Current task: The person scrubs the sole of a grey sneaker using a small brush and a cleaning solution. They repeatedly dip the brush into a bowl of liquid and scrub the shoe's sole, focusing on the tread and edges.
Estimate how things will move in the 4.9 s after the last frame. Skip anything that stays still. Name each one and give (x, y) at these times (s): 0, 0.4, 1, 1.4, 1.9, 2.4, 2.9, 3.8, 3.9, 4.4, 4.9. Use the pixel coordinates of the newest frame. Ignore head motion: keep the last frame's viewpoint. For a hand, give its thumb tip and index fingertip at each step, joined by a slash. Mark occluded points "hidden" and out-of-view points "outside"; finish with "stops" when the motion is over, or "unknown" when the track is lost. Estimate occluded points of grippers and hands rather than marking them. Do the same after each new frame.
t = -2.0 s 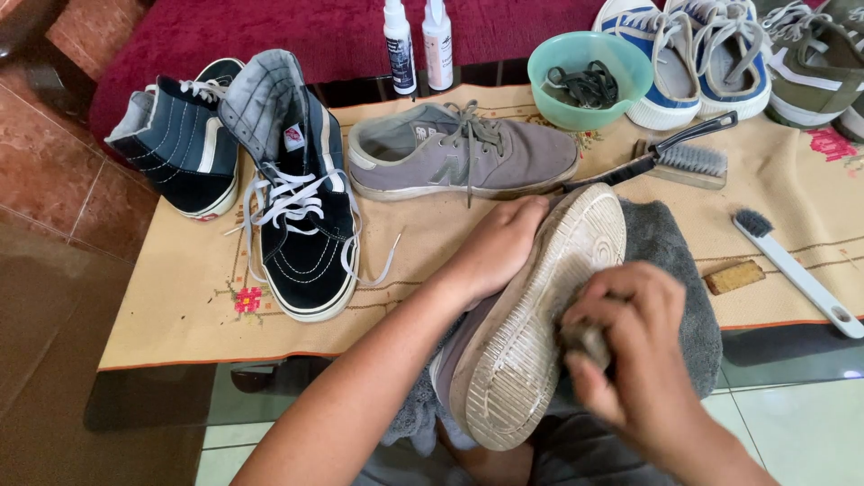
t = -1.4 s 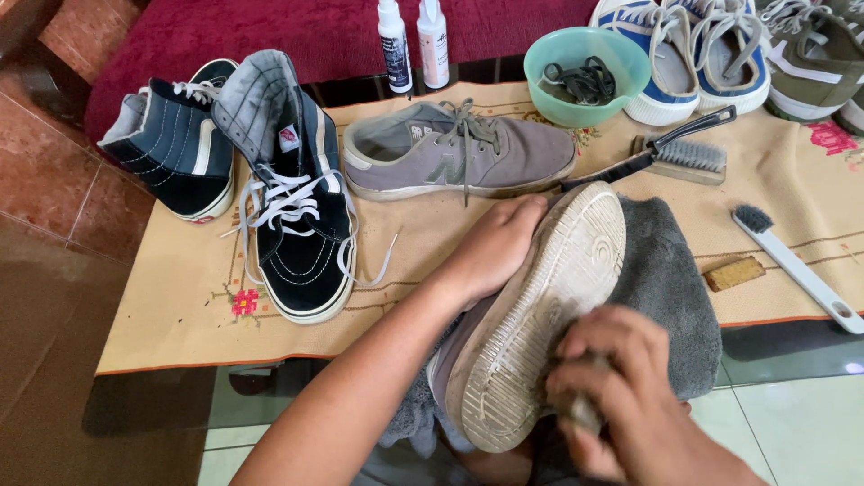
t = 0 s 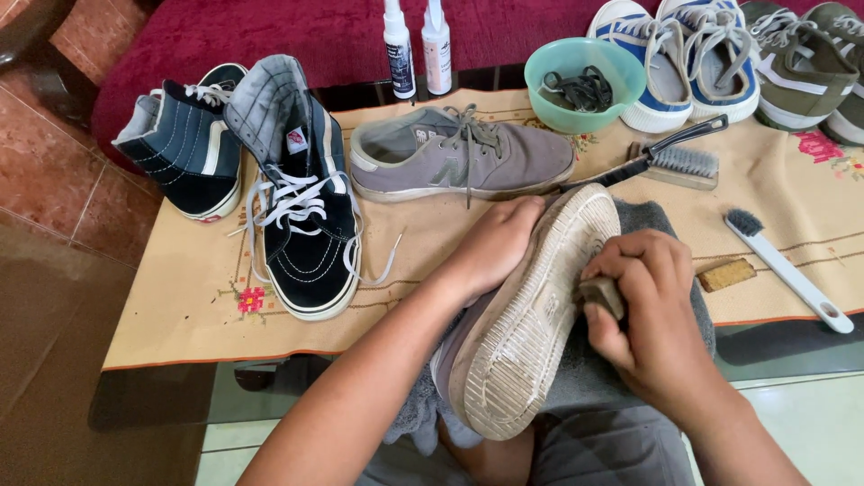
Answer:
wooden block scrub brush: (599, 296) (597, 291) (546, 388) (542, 392) (545, 388) (548, 328) (564, 289) (559, 292) (528, 387) (536, 402) (543, 368)
left hand: (537, 198)/(564, 222) (538, 198)/(564, 224) (538, 196)/(560, 223) (538, 198)/(560, 226) (537, 196)/(554, 226) (537, 196)/(557, 223) (538, 198)/(553, 227) (539, 198)/(550, 230) stops
right hand: (580, 316)/(584, 284) (578, 308)/(583, 278) (542, 396)/(527, 357) (538, 405)/(521, 362) (537, 402)/(518, 354) (538, 346)/(526, 310) (543, 313)/(539, 275) (537, 318)/(523, 287) (521, 401)/(496, 369) (537, 423)/(504, 385) (541, 397)/(504, 356)

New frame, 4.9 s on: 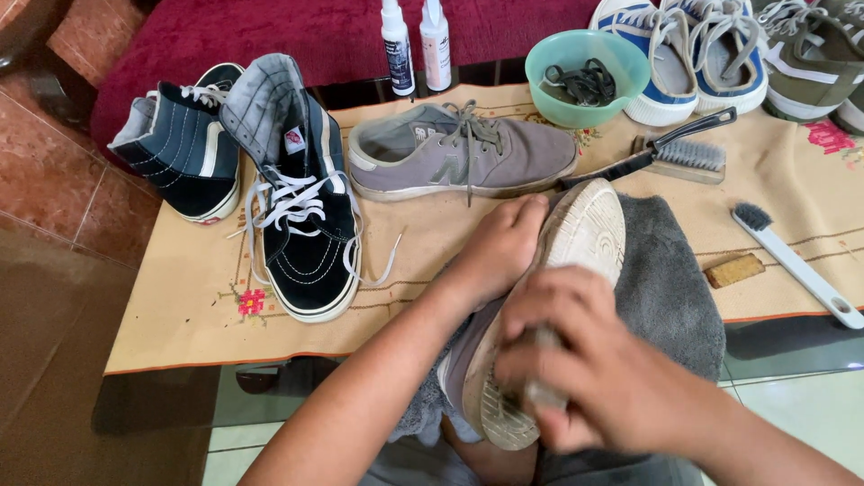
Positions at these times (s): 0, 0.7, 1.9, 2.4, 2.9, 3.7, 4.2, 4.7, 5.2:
wooden block scrub brush: (543, 371) (563, 285) (594, 249) (590, 253) (578, 272) (583, 266) (574, 278) (568, 291) (549, 333)
right hand: (541, 402)/(504, 359) (546, 309)/(535, 276) (571, 266)/(566, 237) (566, 276)/(564, 241) (551, 298)/(544, 272) (563, 287)/(556, 252) (552, 306)/(542, 273) (549, 314)/(535, 285) (537, 350)/(518, 313)

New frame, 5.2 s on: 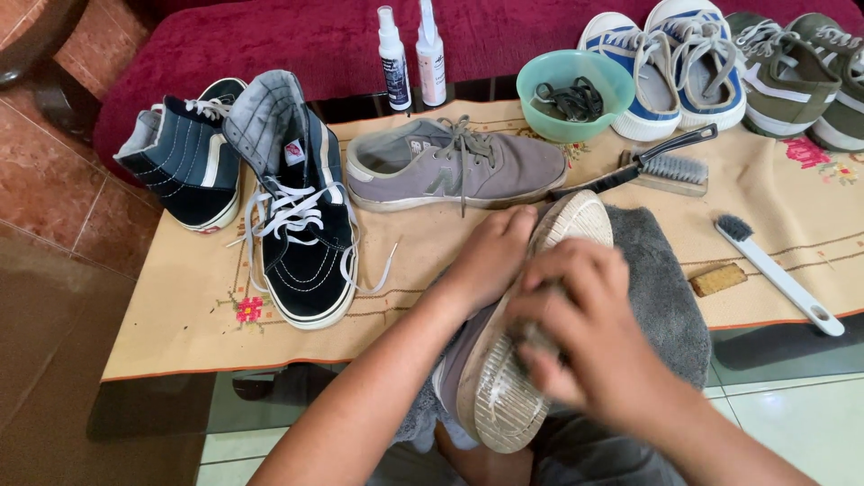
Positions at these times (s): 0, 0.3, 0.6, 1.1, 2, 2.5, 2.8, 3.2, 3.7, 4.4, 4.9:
wooden block scrub brush: (537, 333) (570, 285) (527, 412) (541, 375) (529, 403) (538, 370) (520, 421) (536, 358) (530, 391) (559, 311) (573, 326)
right hand: (525, 349)/(509, 315) (553, 299)/(543, 272) (526, 434)/(500, 393) (527, 390)/(506, 350) (518, 422)/(499, 381) (528, 391)/(504, 350) (497, 464)/(479, 418) (529, 382)/(514, 345) (522, 408)/(501, 376) (537, 333)/(527, 300) (553, 354)/(543, 321)

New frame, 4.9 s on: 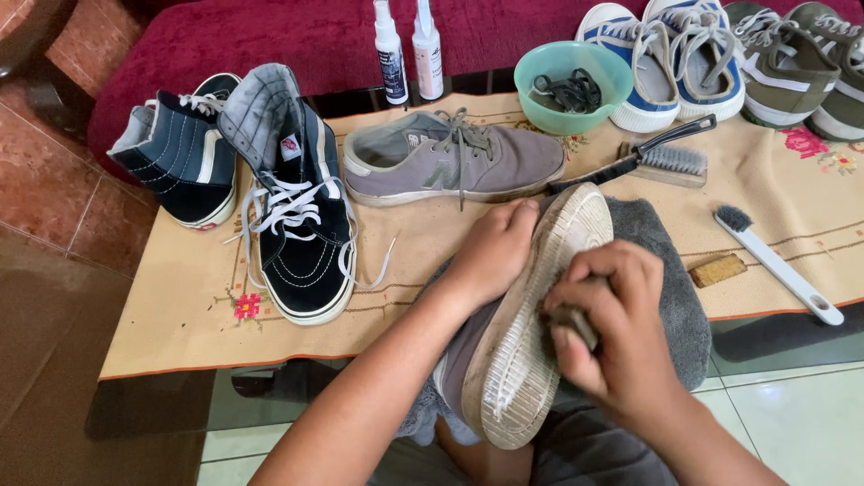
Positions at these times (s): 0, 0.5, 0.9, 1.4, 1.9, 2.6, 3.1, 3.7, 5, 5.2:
grey sneaker with cream sole: (527, 316) (526, 314) (526, 315) (526, 316) (526, 313) (526, 312) (525, 309) (517, 279) (502, 265) (502, 261)
wooden block scrub brush: (574, 319) (560, 392) (562, 396) (549, 436) (580, 366) (674, 274) (698, 223) (705, 207) stops
grey fluffy towel: (626, 311) (626, 311) (626, 311) (626, 311) (626, 311) (626, 311) (626, 311) (626, 311) (555, 331) (580, 340)
left hand: (530, 201)/(536, 235) (531, 201)/(539, 235) (530, 200)/(540, 234) (529, 200)/(538, 233) (530, 201)/(558, 224) (530, 199)/(563, 217) (520, 201)/(552, 222) (470, 181)/(497, 195) (449, 171)/(475, 191) (442, 167)/(471, 176)
right hand: (554, 347)/(543, 314) (546, 420)/(532, 381) (543, 425)/(533, 383) (528, 475)/(517, 437) (560, 380)/(553, 353) (687, 275)/(671, 254) (708, 186)/(680, 216) (640, 260)/(691, 262) (595, 412)/(586, 419) (618, 324)/(609, 337)

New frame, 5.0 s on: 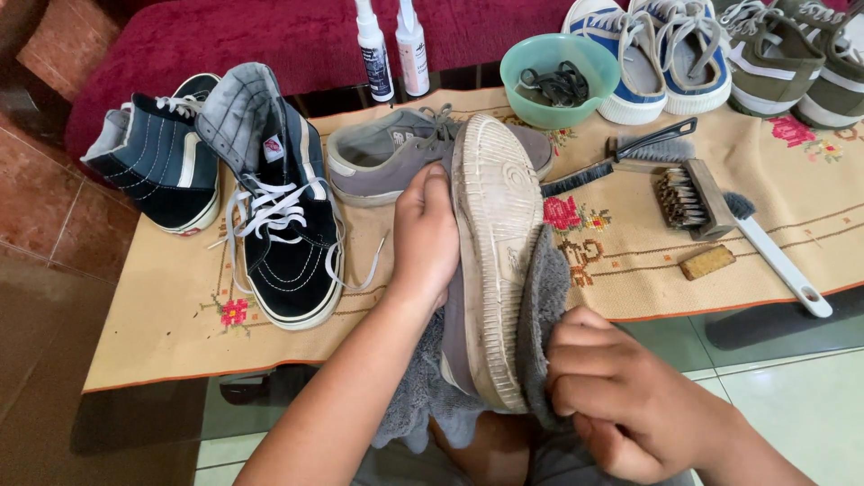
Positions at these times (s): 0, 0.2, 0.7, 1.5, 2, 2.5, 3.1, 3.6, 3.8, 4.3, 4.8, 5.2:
grey sneaker with cream sole: (491, 263) (491, 259) (499, 261) (514, 281) (512, 282) (515, 282) (515, 284) (514, 294) (513, 294) (513, 294) (515, 309) (512, 308)
wooden block scrub brush: (695, 200) (695, 200) (695, 200) (703, 144) (557, 56) (541, 87) (560, 58) (588, 51) (579, 51) (575, 47) (614, 231) (549, 359)
grey fluffy towel: (543, 331) (569, 337) (595, 315) stops
left hand: (435, 170)/(461, 189) (428, 166)/(457, 174) (440, 152)/(479, 149) (469, 161)/(518, 178) (469, 160)/(520, 175) (470, 161)/(517, 169) (473, 161)/(513, 165) (487, 166)/(527, 176) (489, 166)/(529, 178) (489, 167)/(530, 177) (496, 178)/(526, 201) (519, 182)/(533, 210)
right hand: (584, 413)/(577, 418) (608, 320)/(600, 334) (735, 219)/(738, 205) (680, 163)/(711, 158) (566, 42)/(563, 28) (552, 98)/(543, 74) (574, 59)/(586, 12) (604, 60)/(616, 1) (589, 64)/(606, 9) (590, 59)/(598, 6) (638, 258)/(624, 191) (566, 437)/(525, 356)

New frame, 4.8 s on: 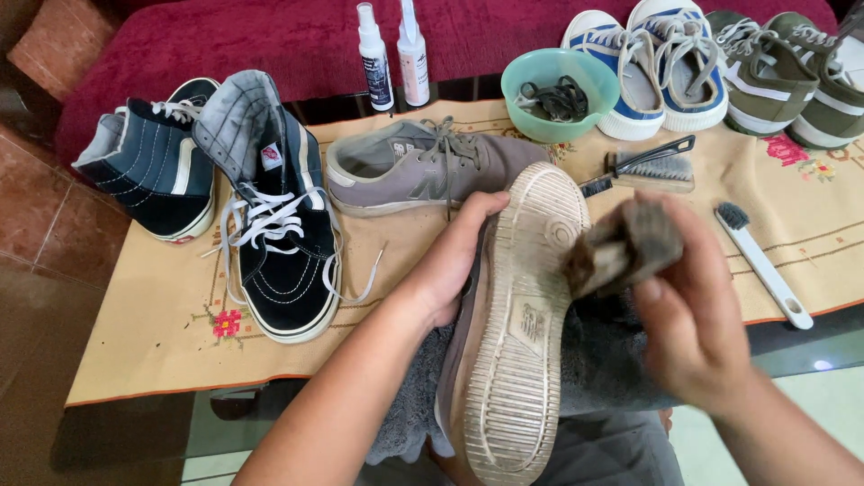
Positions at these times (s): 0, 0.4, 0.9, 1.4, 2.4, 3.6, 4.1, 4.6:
grey sneaker with cream sole: (517, 324) (514, 322) (514, 326) (508, 304) (509, 284) (503, 289) stops
wooden block scrub brush: (624, 251) (556, 380) (538, 438) (597, 270) (598, 337) (544, 298) (549, 288) (539, 302)
left hand: (501, 191)/(530, 214) (524, 195)/(536, 224) (535, 205)/(536, 235) (529, 186)/(532, 210) (530, 174)/(542, 198) (536, 194)/(536, 153) (526, 195)/(545, 167) (518, 184)/(516, 167)
right hand: (646, 278)/(631, 208) (573, 461)/(529, 374) (536, 472)/(514, 422) (630, 275)/(599, 244) (625, 386)/(596, 308) (538, 318)/(527, 266) (535, 312)/(526, 280) (526, 325)/(518, 290)

